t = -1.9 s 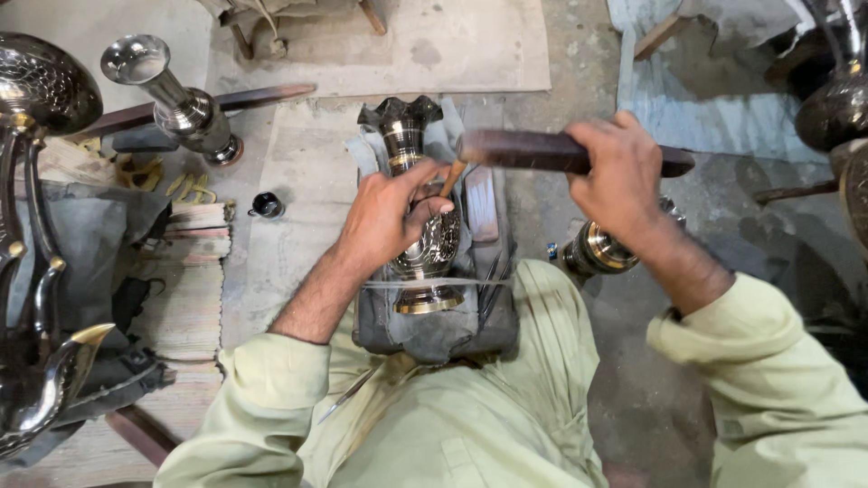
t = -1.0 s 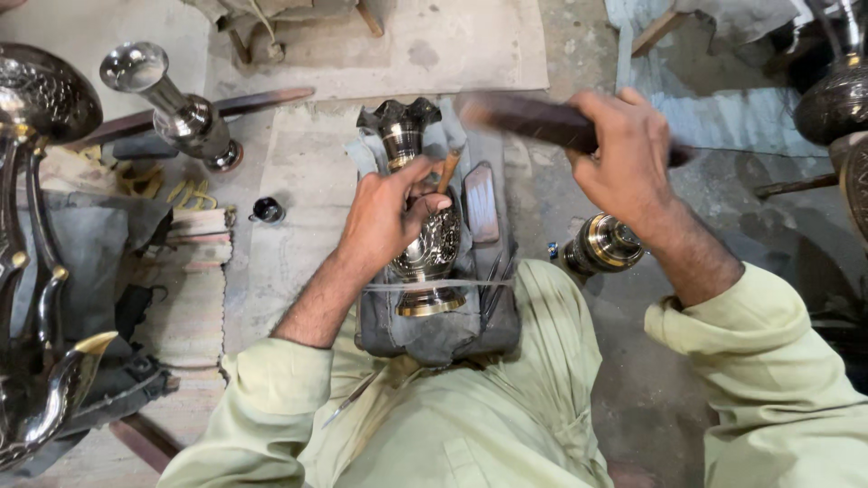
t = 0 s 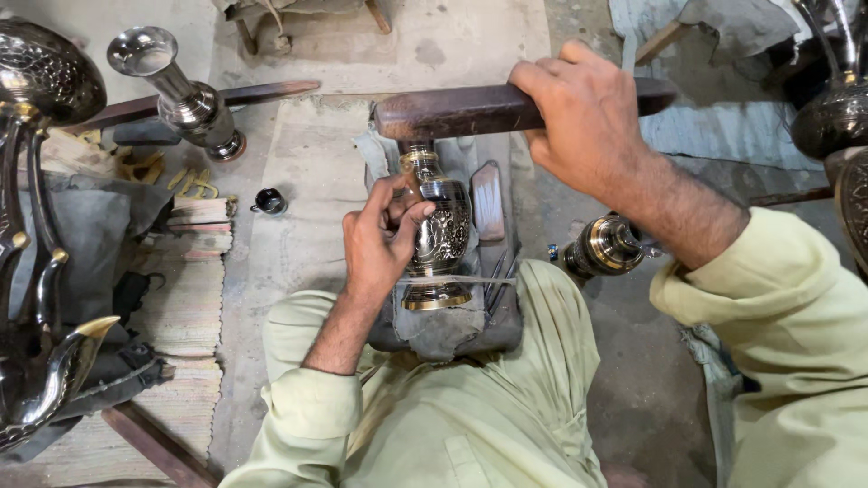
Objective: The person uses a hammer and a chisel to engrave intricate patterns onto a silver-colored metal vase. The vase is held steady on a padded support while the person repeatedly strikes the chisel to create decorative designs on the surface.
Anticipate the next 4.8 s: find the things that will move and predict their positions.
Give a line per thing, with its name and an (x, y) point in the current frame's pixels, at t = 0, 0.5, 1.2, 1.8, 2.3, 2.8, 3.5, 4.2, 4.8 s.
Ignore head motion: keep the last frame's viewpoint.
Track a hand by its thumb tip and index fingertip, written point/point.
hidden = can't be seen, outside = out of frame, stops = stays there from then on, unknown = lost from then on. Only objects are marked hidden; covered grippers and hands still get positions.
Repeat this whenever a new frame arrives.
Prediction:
dark wooden mallet stick: (526, 106) (518, 101) (523, 88) (569, 110) (549, 127) (576, 142) (564, 123) (579, 133) (571, 177)
small wooden-handled chisel: (411, 191) (413, 191) (419, 194) (412, 190) (445, 193) (446, 190) (444, 190) (447, 195) (444, 181)
left hand: (425, 204)/(406, 177) (427, 202)/(408, 174) (432, 203)/(414, 170) (423, 201)/(407, 177) (450, 213)/(440, 177) (454, 209)/(440, 174) (449, 207)/(441, 167) (449, 215)/(441, 178) (451, 206)/(451, 166)
right hand: (539, 122)/(528, 95) (528, 119)/(520, 98) (515, 114)/(533, 89) (562, 131)/(537, 104) (535, 152)/(550, 128) (573, 155)/(561, 132) (547, 149)/(568, 129) (583, 149)/(581, 119) (568, 198)/(570, 171)

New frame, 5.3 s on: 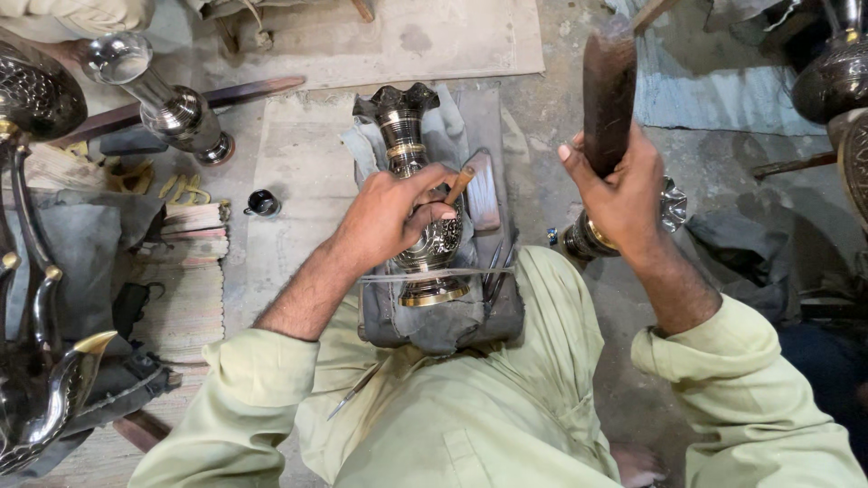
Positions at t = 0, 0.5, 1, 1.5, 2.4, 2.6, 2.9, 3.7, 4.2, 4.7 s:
dark wooden mallet stick: (608, 119) (572, 170) (576, 170) (569, 175) (565, 187) (570, 179) (577, 187) (577, 185) (575, 172) (565, 211)
small wooden-handled chisel: (454, 191) (459, 193) (461, 198) (461, 196) (458, 202) (457, 202) (457, 205) (457, 204) (455, 203) (434, 183)
right hand: (564, 152)/(583, 142) (566, 184)/(568, 163) (558, 183)/(578, 169) (562, 195)/(569, 172) (549, 209)/(563, 183) (552, 192)/(575, 176) (579, 194)/(573, 168) (578, 193)/(568, 168) (578, 189)/(582, 168) (568, 235)/(574, 212)

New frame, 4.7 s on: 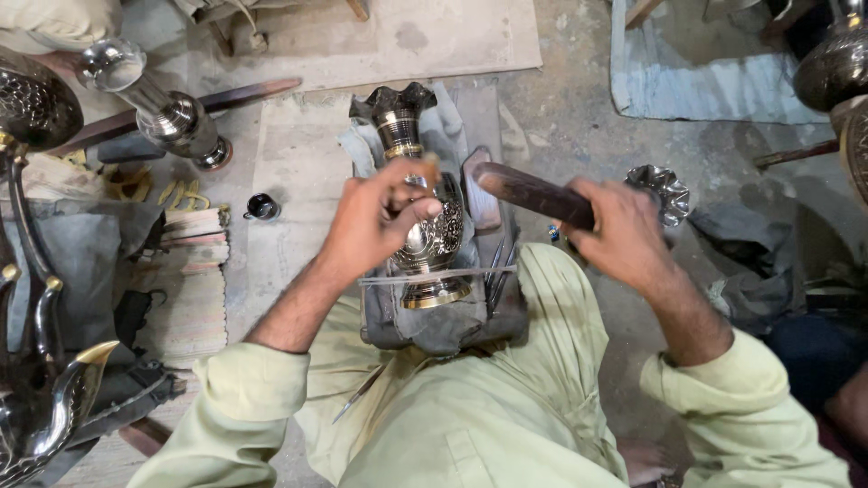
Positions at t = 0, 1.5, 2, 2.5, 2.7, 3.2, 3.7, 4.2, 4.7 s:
dark wooden mallet stick: (564, 205) (591, 194) (581, 208) (596, 199) (578, 221) (537, 293) (563, 292) (580, 288) (580, 290)
small wooden-handled chisel: (429, 182) (469, 212) (469, 212) (466, 213) (461, 208) (473, 234) (476, 236) stops
left hand: (434, 207)/(431, 174) (460, 229)/(467, 199) (457, 228)/(470, 200) (447, 229)/(465, 201) (456, 225)/(468, 193) (460, 244)/(480, 219) (464, 250)/(485, 222) (459, 247)/(480, 225) (460, 251)/(477, 229)
right hand: (568, 230)/(574, 206) (569, 208)/(591, 190) (575, 221)/(577, 192) (575, 213)/(599, 188) (572, 237)/(576, 209) (520, 314)/(534, 281) (552, 302)/(577, 261) (557, 293)/(588, 265) (557, 291)/(585, 259)

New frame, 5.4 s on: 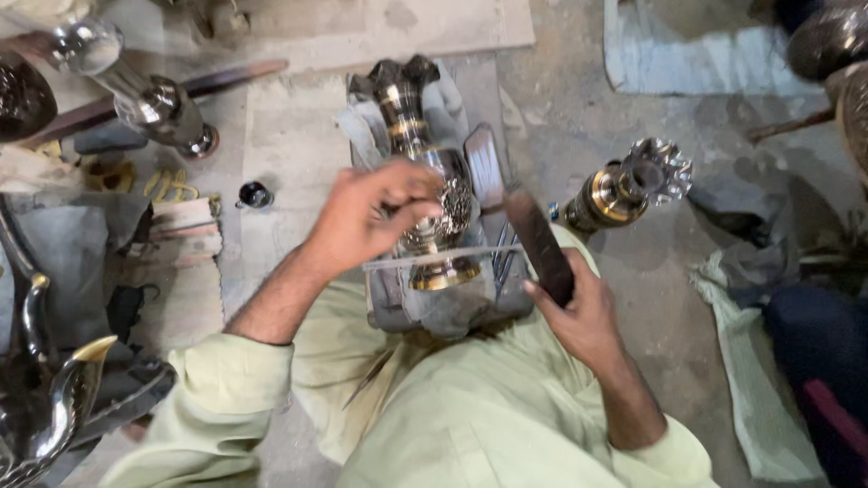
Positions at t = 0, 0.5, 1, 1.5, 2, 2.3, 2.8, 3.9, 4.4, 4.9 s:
dark wooden mallet stick: (549, 264) (495, 256) (503, 247) (539, 204) (561, 156) (569, 116) (556, 129) (561, 109) (567, 129) (576, 137)
small wooden-handled chisel: (426, 192) (348, 230) (370, 225) (432, 213) (426, 211) stops
left hand: (435, 211)/(436, 183) (365, 243)/(355, 222) (393, 239)/(372, 214) (434, 228)/(426, 201) (423, 224)/(421, 199) (416, 222)/(414, 192) (426, 219)/(419, 188) (417, 222)/(417, 195) (416, 222)/(421, 193) (416, 222)/(425, 195)
right hand: (527, 285)/(549, 262) (484, 273)/(500, 248) (476, 278)/(485, 246) (530, 228)/(542, 201) (547, 150)/(542, 140) (551, 140)/(568, 113) (559, 141)/(544, 126) (546, 132)/(560, 104) (575, 140)/(551, 120) (568, 142)/(550, 126)

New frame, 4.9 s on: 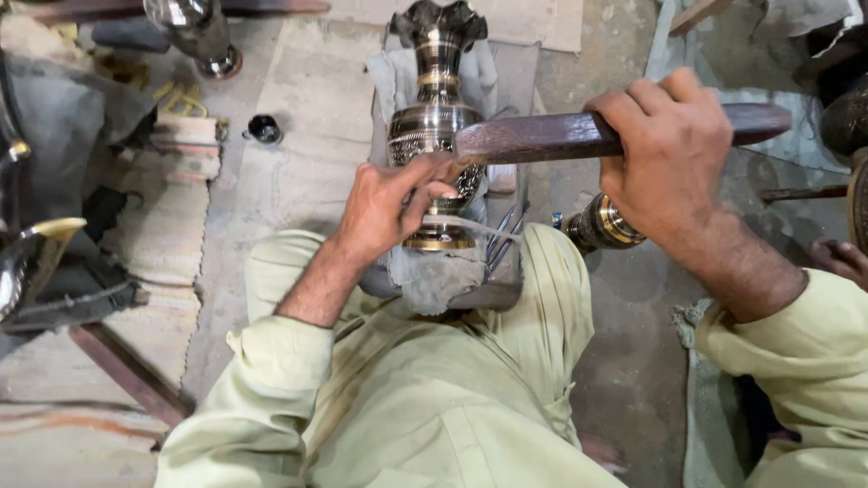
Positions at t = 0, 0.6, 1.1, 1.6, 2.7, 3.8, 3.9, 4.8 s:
dark wooden mallet stick: (621, 133) (587, 156) (575, 170) (574, 125) (598, 99) (609, 95) (605, 103) (603, 94)
small wooden-handled chisel: (449, 172) (421, 148) (453, 163) (427, 181) (416, 189) (417, 162) (428, 164) (434, 169)
left hand: (428, 187)/(447, 157) (428, 169)/(418, 134) (458, 186)/(450, 147) (445, 184)/(424, 164) (440, 180)/(424, 179) (430, 175)/(421, 153) (433, 180)/(428, 149) (445, 177)/(436, 159)
right hand: (610, 139)/(599, 113) (564, 191)/(574, 171) (561, 197)/(580, 182) (580, 128)/(572, 106) (593, 118)/(586, 93) (598, 110)/(599, 83) (600, 117)/(593, 86) (592, 108)/(588, 89)

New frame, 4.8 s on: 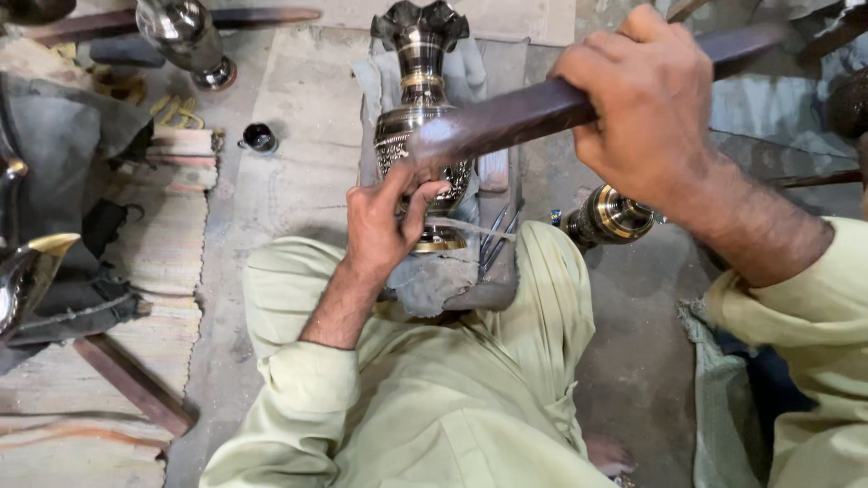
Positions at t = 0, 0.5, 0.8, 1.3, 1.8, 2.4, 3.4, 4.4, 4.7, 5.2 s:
dark wooden mallet stick: (590, 95) (600, 80) (621, 103) (595, 100) (588, 101) (588, 107) (624, 83) (607, 106) (604, 106) (613, 133)
small wooden-handled chisel: (425, 174) (437, 170) (436, 171) (421, 156) (441, 165) (446, 164) (447, 154) (451, 161) (455, 159) (457, 169)
left hand: (436, 182)/(426, 164) (432, 188)/(431, 153) (432, 187)/(431, 156) (432, 176)/(423, 141) (439, 187)/(437, 149) (448, 185)/(441, 148) (441, 175)/(439, 138) (443, 183)/(448, 146) (453, 182)/(452, 142) (448, 186)/(455, 150)
right hand: (580, 110)/(574, 91) (589, 107)/(595, 81) (610, 123)/(597, 99) (591, 122)/(586, 91) (591, 120)/(581, 93) (585, 121)/(591, 111) (613, 110)/(618, 80) (596, 126)/(608, 99) (593, 122)/(599, 102) (605, 140)/(596, 111)

